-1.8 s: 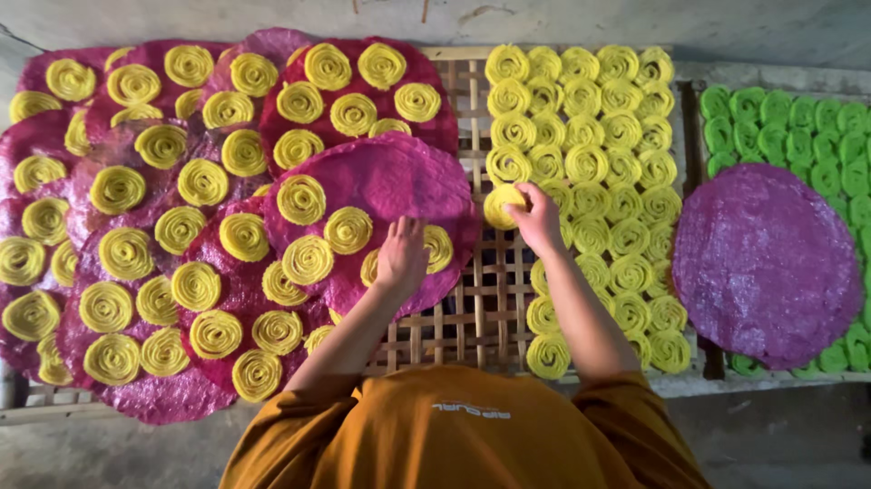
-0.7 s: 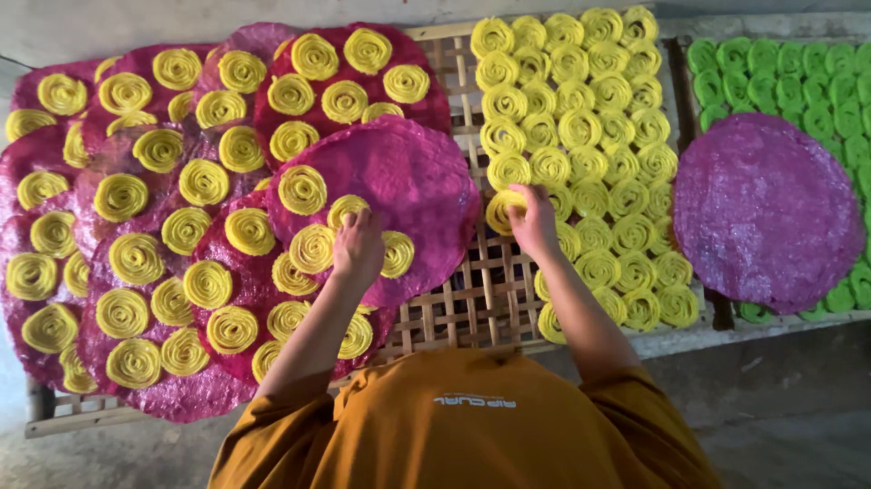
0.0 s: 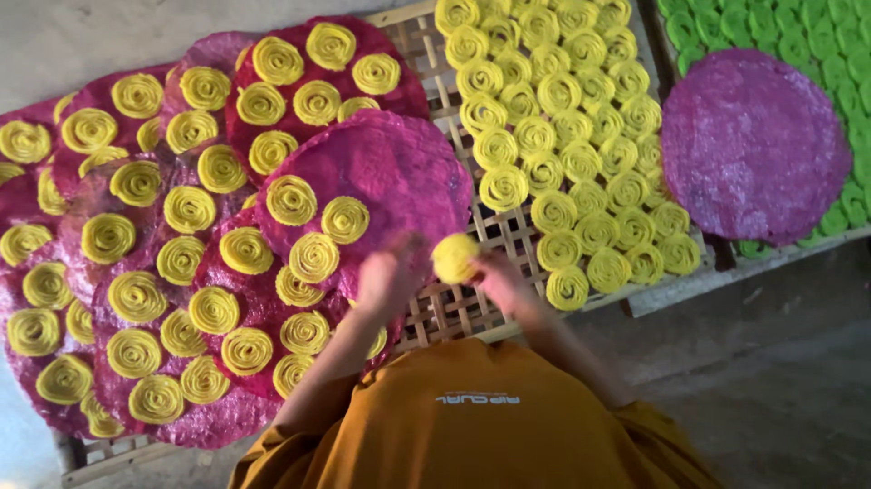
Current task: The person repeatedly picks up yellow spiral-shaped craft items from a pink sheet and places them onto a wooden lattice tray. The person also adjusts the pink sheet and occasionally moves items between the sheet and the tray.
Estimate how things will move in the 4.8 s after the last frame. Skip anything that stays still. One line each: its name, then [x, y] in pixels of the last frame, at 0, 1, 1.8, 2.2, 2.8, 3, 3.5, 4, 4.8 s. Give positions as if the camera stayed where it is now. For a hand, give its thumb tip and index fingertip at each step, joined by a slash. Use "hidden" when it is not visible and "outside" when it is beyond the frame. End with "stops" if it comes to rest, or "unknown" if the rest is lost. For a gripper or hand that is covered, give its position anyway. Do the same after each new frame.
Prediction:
yellow spiral: [456, 258] [524, 211] stops
yellow spiral: [344, 219] [449, 260] [530, 253] stops
yellow spiral: [313, 257] [313, 257] [322, 256] [458, 284] [531, 277] [534, 291] stops
yellow spiral: [290, 200] [290, 200] [290, 200] [290, 200] [290, 200] [290, 200] [481, 158] [606, 134] [564, 38]
round pink sheet: [367, 204] [367, 204] [367, 204] [367, 204] [367, 204] [405, 202] [564, 156] [657, 175] [659, 183]
left hand: [422, 260]/[420, 249] [438, 270]/[434, 249] [304, 262]/[297, 249] [453, 306]/[449, 273] [431, 280]/[431, 264] [427, 284]/[431, 269] [386, 271]/[380, 257] [401, 247]/[398, 234] [399, 240]/[392, 227]
right hand: [473, 256]/[469, 254] [460, 249]/[446, 246] [530, 255]/[549, 229] [482, 278]/[463, 281] [535, 277]/[557, 253] [476, 221]/[491, 196] [656, 128]/[648, 135] [690, 146]/[697, 132] [576, 27]/[579, 20]

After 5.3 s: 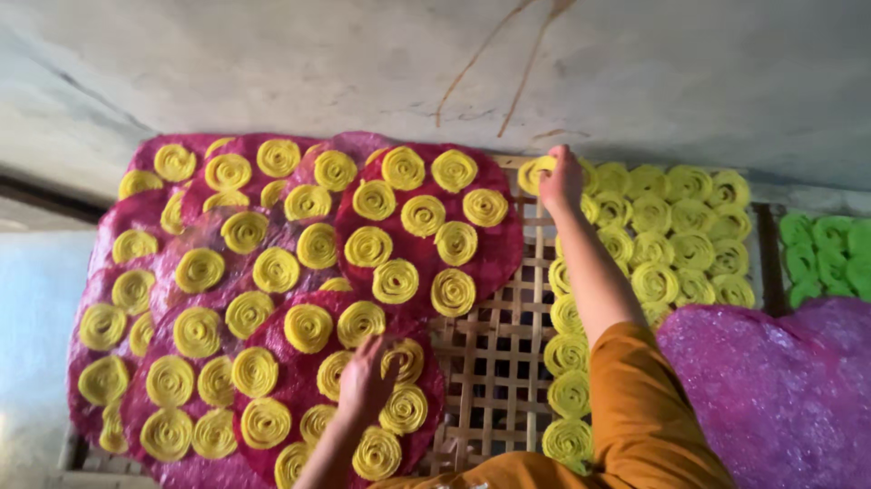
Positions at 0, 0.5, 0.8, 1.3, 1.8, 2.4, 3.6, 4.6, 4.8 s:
yellow spiral: [539, 175] [503, 186] stops
round dark pink sheet: [429, 228] [415, 231] [417, 227] [323, 311] [326, 312] [365, 322] stops
yellow spiral: [403, 168] [403, 168] [395, 163] [284, 266] [316, 268] stops
yellow spiral: [453, 170] [453, 170] [439, 173] [319, 251] [313, 266] [313, 266] [371, 244] [490, 255] [465, 267]
yellow spiral: [485, 206] [485, 206] [467, 210] [368, 269] [359, 287] [359, 287] [526, 202] [474, 231] [474, 231]
yellow spiral: [374, 200] [374, 200] [371, 184] [271, 310] [303, 311] stops
yellow spiral: [422, 215] [422, 215] [416, 208] [342, 291] [371, 298] [371, 298] [371, 298] [362, 302] [356, 311]
yellow spiral: [456, 242] [456, 242] [442, 242] [375, 301] [404, 318] stops
yellow spiral: [367, 247] [367, 247] [365, 230] [287, 361] [319, 359] stops
yellow spiral: [395, 281] [395, 281] [386, 270] [320, 371] [355, 386] stops
yellow spiral: [453, 292] [453, 292] [438, 288] [381, 332] [395, 341] [425, 373] stops
left hand: [398, 348]/[393, 334] [349, 220]/[341, 213] [350, 205]/[345, 190] [241, 350]/[217, 335] [347, 388]/[362, 347] [343, 366]/[346, 356] [392, 243]/[386, 225] [393, 319]/[394, 303] [399, 327]/[398, 315]
right hand: [539, 166]/[552, 147] [500, 233]/[507, 230] [507, 230]/[523, 215] [433, 275]/[435, 270] [441, 279]/[463, 271] [457, 318]/[475, 301] [551, 198]/[557, 181] [530, 240]/[535, 217] [481, 282]/[481, 285]

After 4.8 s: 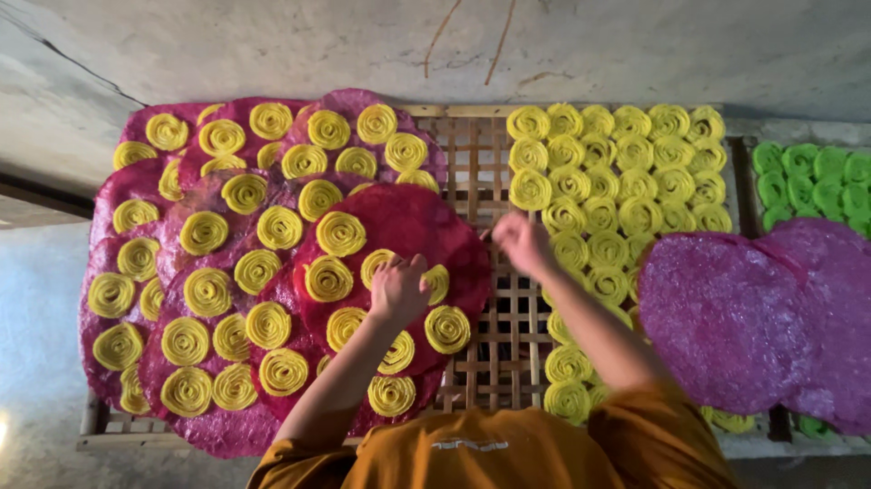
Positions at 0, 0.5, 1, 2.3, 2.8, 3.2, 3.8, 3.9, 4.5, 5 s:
yellow spiral: [340, 234] [340, 234] [340, 234] [340, 234] [340, 234] [340, 234] [384, 199] [385, 200] [419, 222] [530, 303]
yellow spiral: [380, 269] [466, 289] [526, 222] [546, 199] stops
yellow spiral: [433, 284] [432, 262] [431, 265] [528, 239] [545, 216] stops
yellow spiral: [395, 350] [395, 350] [395, 350] [395, 350] [395, 350] [395, 350] [395, 350] [395, 350] [395, 350] [422, 328]
yellow spiral: [446, 329] [446, 329] [446, 329] [471, 324] [482, 315] [533, 275] [537, 256] [539, 257] [548, 247] [548, 247]
left hand: [423, 282]/[420, 270] [434, 269]/[423, 243] [422, 274]/[419, 254] [464, 321]/[459, 301] [486, 319]/[479, 295] [410, 229]/[399, 210] [379, 209]/[363, 185] [377, 207]/[360, 185] [430, 223]/[417, 220] [420, 318]/[431, 299]
right hand: [496, 230]/[496, 234] [482, 287]/[476, 282] [533, 217]/[534, 204] [535, 239]/[539, 220] [514, 300]/[507, 310] [537, 273]/[532, 262] [536, 262]/[540, 242] [541, 259]/[547, 241] [529, 272]/[539, 256] [541, 308]/[547, 294]

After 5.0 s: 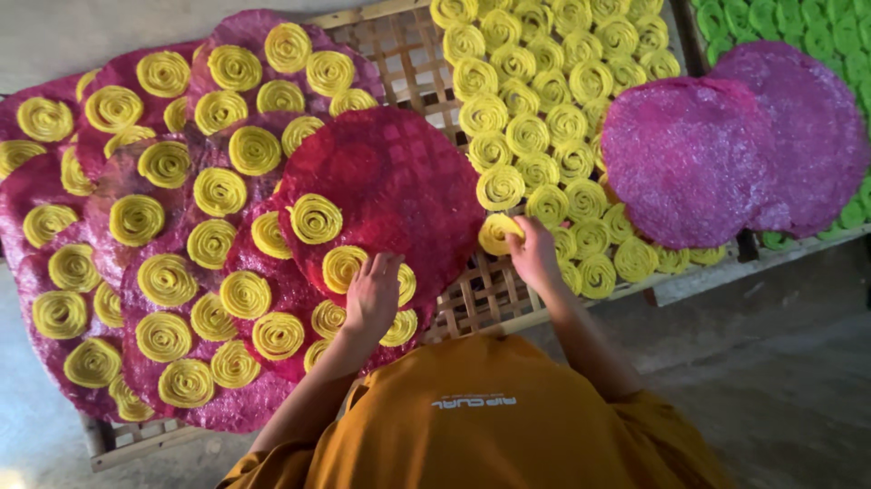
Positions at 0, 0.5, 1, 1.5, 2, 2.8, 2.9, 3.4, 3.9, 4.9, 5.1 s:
round dark pink sheet: [384, 206] [384, 206] [384, 206] [384, 206] [384, 206] [384, 206] [384, 206] [384, 206] [384, 206] [672, 121] [671, 158]
yellow spiral: [498, 234] [515, 217] stops
yellow spiral: [316, 219] [316, 219] [316, 219] [316, 219] [332, 216] [420, 190] [438, 162] [448, 17] [440, 28] stops
yellow spiral: [344, 268] [344, 268] [355, 261] [445, 282] [535, 294] stops
yellow spiral: [399, 284] [435, 292] [519, 257] [526, 254] stops
left hand: [394, 274]/[400, 251] [440, 295]/[432, 285] [346, 270]/[318, 251] [441, 302]/[436, 286] [343, 214]/[315, 188] [404, 188]/[406, 173] [410, 185]/[400, 166] [408, 215]/[397, 203] [412, 216]/[406, 205] [346, 234]/[340, 224] [310, 247]/[295, 232]
right hand: [510, 232]/[513, 216] [471, 296]/[460, 277] [529, 258]/[536, 242] [487, 286]/[465, 279] [540, 299]/[549, 276] [427, 182]/[416, 176] [436, 156]/[437, 148] [448, 7]/outside [465, 7]/outside [782, 128]/[783, 133] [730, 163]/[722, 158]

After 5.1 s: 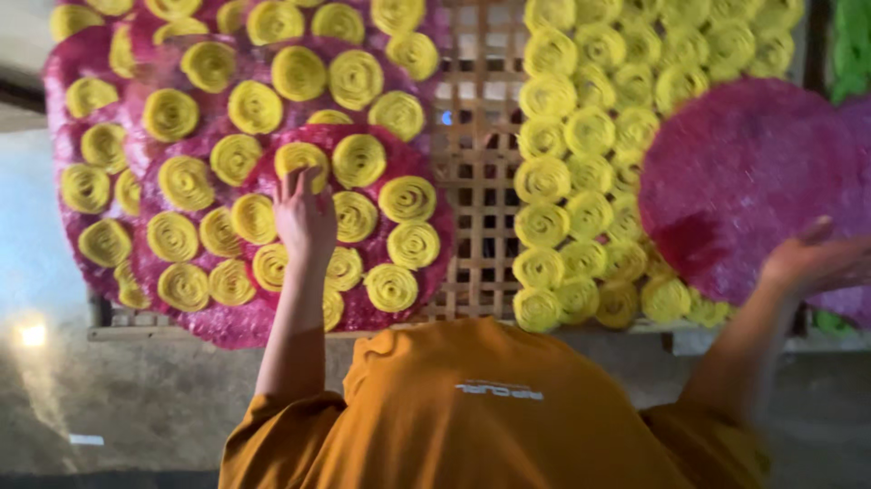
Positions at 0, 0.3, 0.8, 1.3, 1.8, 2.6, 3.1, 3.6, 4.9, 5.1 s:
yellow spiral: [407, 198] [407, 198] [430, 176] [537, 55] [532, 11] outside stops
yellow spiral: [359, 159] [359, 159] [359, 159] [359, 159] [394, 145] [450, 158] [528, 54] [520, 41] stops
yellow spiral: [301, 166] [301, 166] [301, 166] [301, 166] [301, 166] [301, 166] [337, 160] [436, 154] [518, 82] [518, 82]
yellow spiral: [352, 216] [352, 216] [352, 216] [352, 216] [352, 216] [352, 216] [352, 216] [352, 216] [498, 143] [501, 138]
yellow spiral: [414, 243] [414, 243] [414, 243] [414, 243] [414, 243] [414, 243] [414, 243] [414, 243] [414, 243] [423, 228]
left hand: [329, 186]/[317, 167] [355, 179]/[343, 161] [355, 189]/[351, 174] [390, 167]/[387, 149] [384, 158]/[380, 144] [438, 177]/[424, 157] [325, 175]/[305, 169] [430, 170]/[419, 147] [407, 230]/[407, 203] [404, 235]/[405, 218]
right hand: [834, 207]/[825, 199] [429, 218]/[434, 208] [436, 175]/[434, 173] [532, 53]/[537, 43] [534, 3]/outside [465, 146]/[454, 148] [530, 53]/[540, 24] [459, 132]/[445, 138] [503, 139]/[509, 123] [509, 132]/[517, 108]

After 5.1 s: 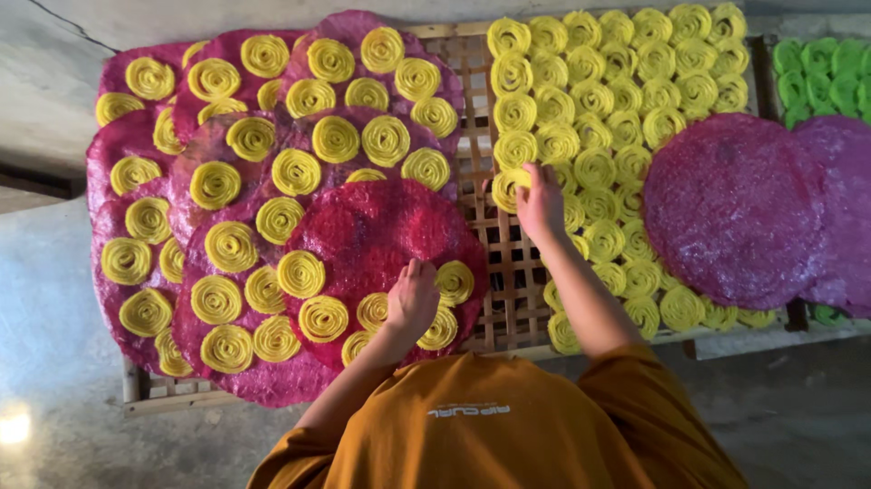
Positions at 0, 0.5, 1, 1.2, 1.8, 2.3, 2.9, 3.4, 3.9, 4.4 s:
yellow spiral: [510, 190] [524, 174] stops
yellow spiral: [452, 283] [492, 284] [516, 231] [525, 219] [525, 219] [525, 219] [540, 220] [559, 215] stops
yellow spiral: [435, 327] [435, 327] [439, 329] [438, 329] [528, 246] [531, 248] [542, 247] stops
yellow spiral: [374, 311] [374, 311] [374, 311] [374, 311] [374, 311] [374, 311] [410, 307] [521, 306] [565, 291] [556, 288]
yellow spiral: [358, 349] [358, 349] [358, 349] [358, 349] [358, 349] [358, 349] [358, 349] [358, 349] [422, 348] [552, 343]
left hand: [429, 289]/[429, 273] [484, 313]/[485, 289] [428, 324]/[432, 309] [436, 326]/[435, 307] [389, 291]/[390, 268] [385, 299]/[379, 275] [395, 302]/[391, 294] [455, 333]/[456, 313] [404, 344]/[404, 327] [542, 350]/[538, 338]
right hand: [522, 186]/[528, 165] [512, 278]/[500, 271] [521, 227]/[533, 205] [513, 259]/[524, 242] [529, 258]/[541, 241] [540, 236]/[548, 224] [542, 225]/[549, 225] [531, 306]/[523, 297] [569, 299]/[586, 275] [545, 329]/[533, 322]

